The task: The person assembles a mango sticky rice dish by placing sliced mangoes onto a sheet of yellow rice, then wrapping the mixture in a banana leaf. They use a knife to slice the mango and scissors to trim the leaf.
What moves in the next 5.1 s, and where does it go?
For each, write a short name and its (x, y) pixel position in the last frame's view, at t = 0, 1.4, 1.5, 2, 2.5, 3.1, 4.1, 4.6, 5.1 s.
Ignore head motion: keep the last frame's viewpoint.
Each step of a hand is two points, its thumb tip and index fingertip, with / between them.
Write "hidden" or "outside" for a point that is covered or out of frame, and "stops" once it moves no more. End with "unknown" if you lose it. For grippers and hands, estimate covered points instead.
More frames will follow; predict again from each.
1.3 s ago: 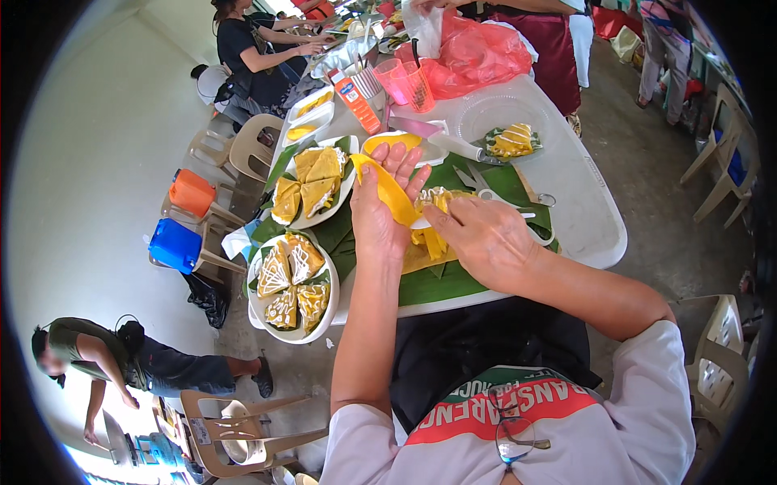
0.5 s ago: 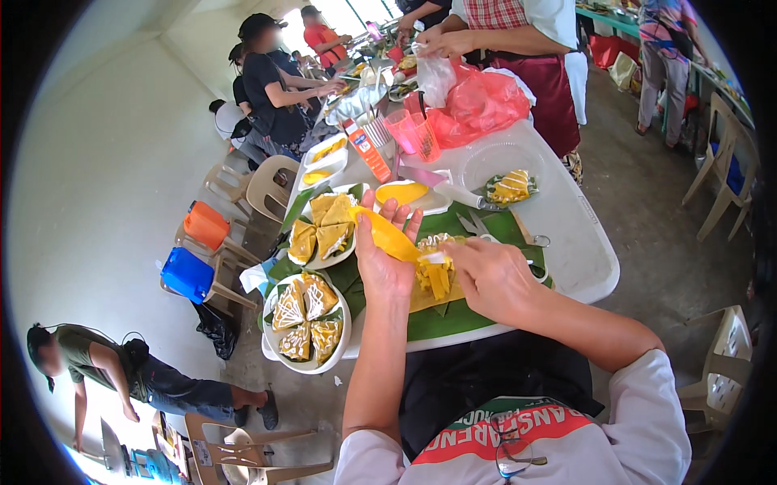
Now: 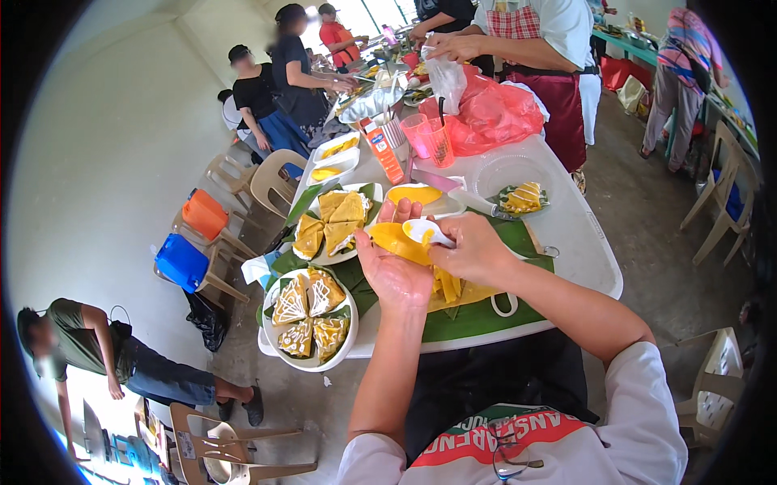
thin yellow mango slice: (398, 242) (401, 227) (404, 231) (408, 231) (413, 231) (401, 233) (389, 254) (379, 227) (388, 173)
white plastic spoon: (437, 238) (499, 245) (504, 252) (431, 242) (440, 250) (456, 264) (445, 259) (439, 268) (481, 212)
left hand: (357, 231)/(386, 203) (394, 219)/(416, 203) (393, 219)/(415, 205) (398, 216)/(420, 204) (403, 214)/(426, 204) (381, 208)/(402, 196) (418, 266)/(405, 243) (370, 209)/(380, 206) (387, 174)/(388, 172)
right hand: (434, 251)/(443, 249) (441, 262)/(437, 250) (446, 270)/(443, 257) (449, 252)/(446, 239) (458, 266)/(454, 250) (474, 275)/(472, 266) (468, 269)/(465, 264) (459, 271)/(454, 263) (500, 216)/(488, 204)

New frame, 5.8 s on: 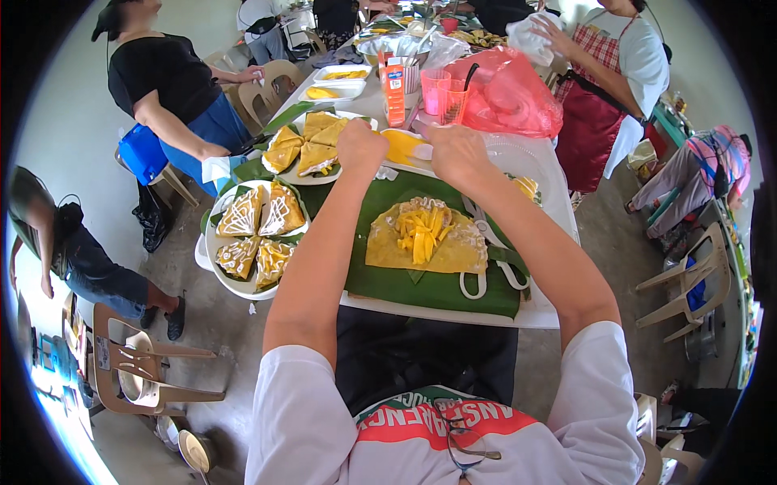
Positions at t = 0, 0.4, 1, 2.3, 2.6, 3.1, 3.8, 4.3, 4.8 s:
left hand: (373, 137)/(368, 133) (367, 142)/(369, 142) (364, 220)/(370, 194) (368, 242)/(368, 218) (369, 233)/(369, 224) (374, 246)/(371, 222) (407, 228)/(397, 208) (417, 225)/(409, 209) (417, 241)/(419, 216)
right hand: (431, 149)/(437, 140) (430, 152)/(432, 149) (504, 221)/(502, 213) (488, 258)/(484, 238) (485, 257)/(478, 244) (485, 255)/(476, 244) (462, 236)/(452, 230) stops

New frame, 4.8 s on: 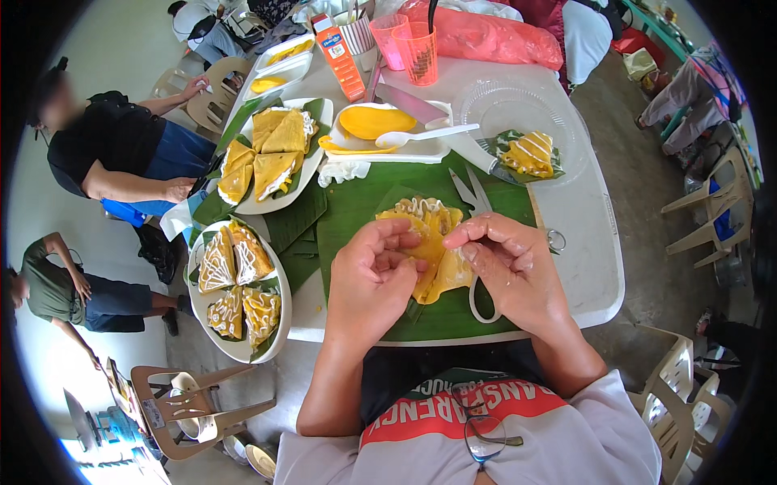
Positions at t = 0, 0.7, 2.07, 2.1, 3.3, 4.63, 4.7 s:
left hand: (410, 257)/(407, 221) (388, 282)/(389, 256) (422, 275)/(418, 247) (422, 274)/(417, 247) (402, 246)/(383, 224) (398, 244)/(388, 247) (398, 244)/(389, 247)
right hand: (466, 249)/(452, 243) (470, 245)/(459, 238) (453, 229)/(441, 226) (451, 228)/(439, 225) (445, 236)/(424, 221) (509, 272)/(514, 259) (507, 272)/(512, 257)

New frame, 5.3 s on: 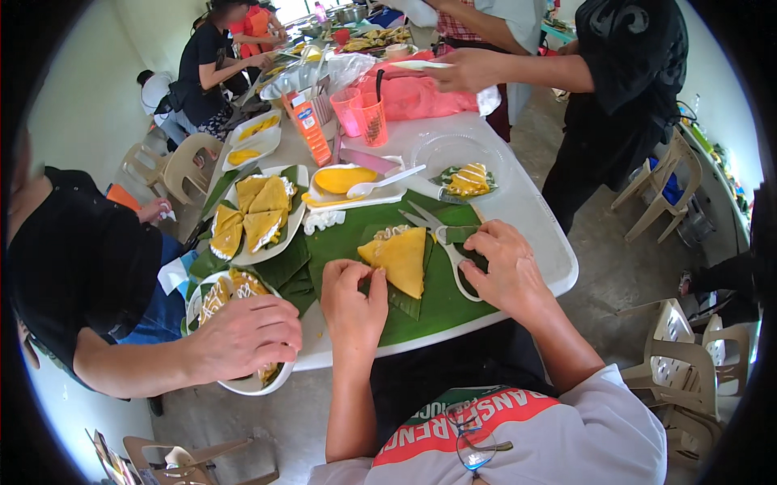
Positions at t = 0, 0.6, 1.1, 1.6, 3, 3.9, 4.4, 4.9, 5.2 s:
yellow wrapper with mango filling: (399, 258) (399, 258) (399, 258) (394, 257) (373, 285) (376, 283) (366, 280) stops
dark green banana leaf liner: (407, 303) (407, 303) (407, 303) (399, 300) (379, 335) (374, 330) (396, 328) stops
left hand: (378, 272)/(369, 275) (376, 274)/(369, 273) (352, 278)/(345, 270) (360, 279)/(348, 270) (341, 316)/(335, 320) (350, 317)/(339, 301) (352, 309)/(338, 299) (365, 306)/(345, 294) (367, 302)/(346, 292)
right hand: (470, 263)/(473, 248) (470, 249)/(471, 236) (434, 286)/(433, 271) (427, 299)/(422, 291) (406, 342)/(398, 329) (404, 340)/(386, 325) (435, 299)/(430, 287) stops

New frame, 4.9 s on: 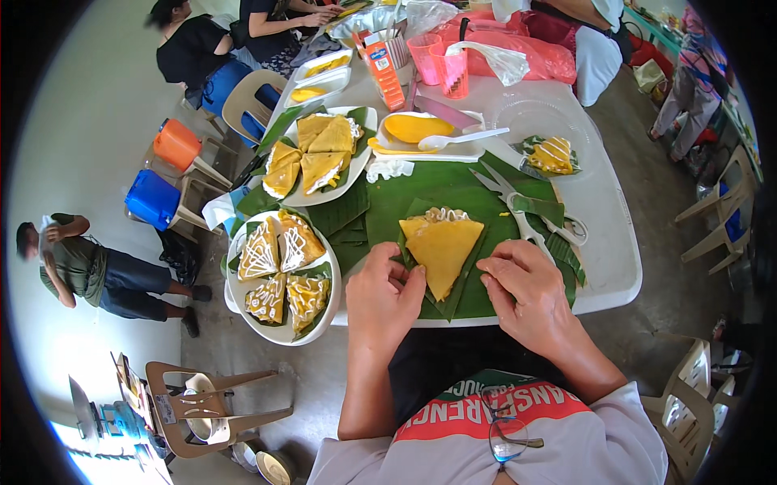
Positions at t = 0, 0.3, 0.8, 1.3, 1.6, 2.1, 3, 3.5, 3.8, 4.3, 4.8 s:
light green banana leaf square: (341, 209) (341, 209) (341, 209) (341, 209) (340, 215) (385, 193) (480, 303) (473, 286) (465, 279) (472, 283) (452, 293)
left hand: (419, 270)/(399, 253) (421, 266)/(402, 251) (422, 266)/(402, 253) (417, 288)/(401, 277) (416, 287)/(401, 277) (410, 285)/(360, 234) (460, 307)/(440, 265) (453, 311)/(440, 249) (452, 302)/(440, 239) (472, 317)/(434, 228) (457, 322)/(437, 292)
right hand: (491, 279)/(490, 268) (490, 278)/(489, 267) (500, 268)/(497, 258) (368, 215)/(370, 209) (376, 206)/(380, 200) (447, 219)/(448, 220) (535, 288)/(549, 280) (540, 335)/(517, 322) (517, 323)/(519, 296) (484, 304)/(497, 289) (486, 341)/(500, 322)

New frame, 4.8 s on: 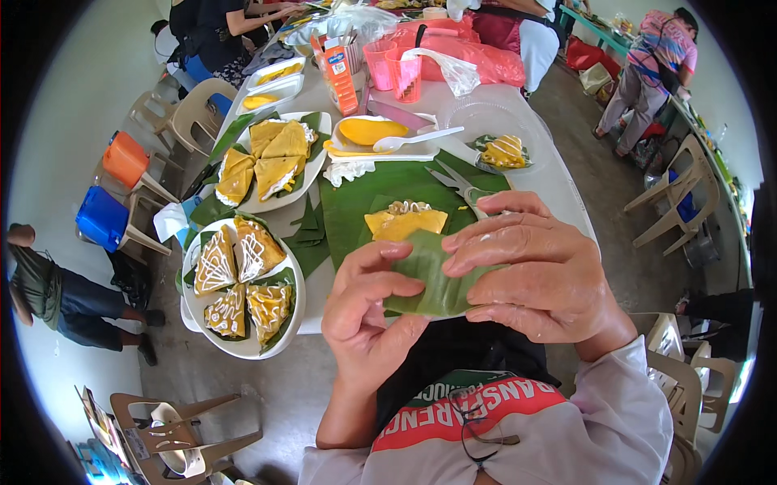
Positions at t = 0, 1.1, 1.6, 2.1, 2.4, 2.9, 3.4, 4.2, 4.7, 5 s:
light green banana leaf square: (435, 275) (440, 277) (416, 256) (417, 276) (410, 240) (401, 246) (367, 245) (398, 234) (450, 207) (511, 196)
left hand: (435, 311)/(411, 282) (457, 337)/(425, 322) (387, 291)/(380, 277) (406, 287)/(427, 256) (389, 271)/(408, 241) (402, 297)/(385, 233) (367, 289)/(340, 236) (387, 275)/(365, 235) (345, 274)/(324, 238) (356, 287)/(324, 253)
right hand: (471, 322)/(482, 302) (464, 298)/(469, 276) (430, 264)/(456, 255) (447, 287)/(455, 274) (469, 266)/(466, 257) (461, 258)/(462, 250) (451, 230)/(445, 207) (440, 268)/(429, 253) (490, 228)/(479, 217) (545, 216)/(536, 214)

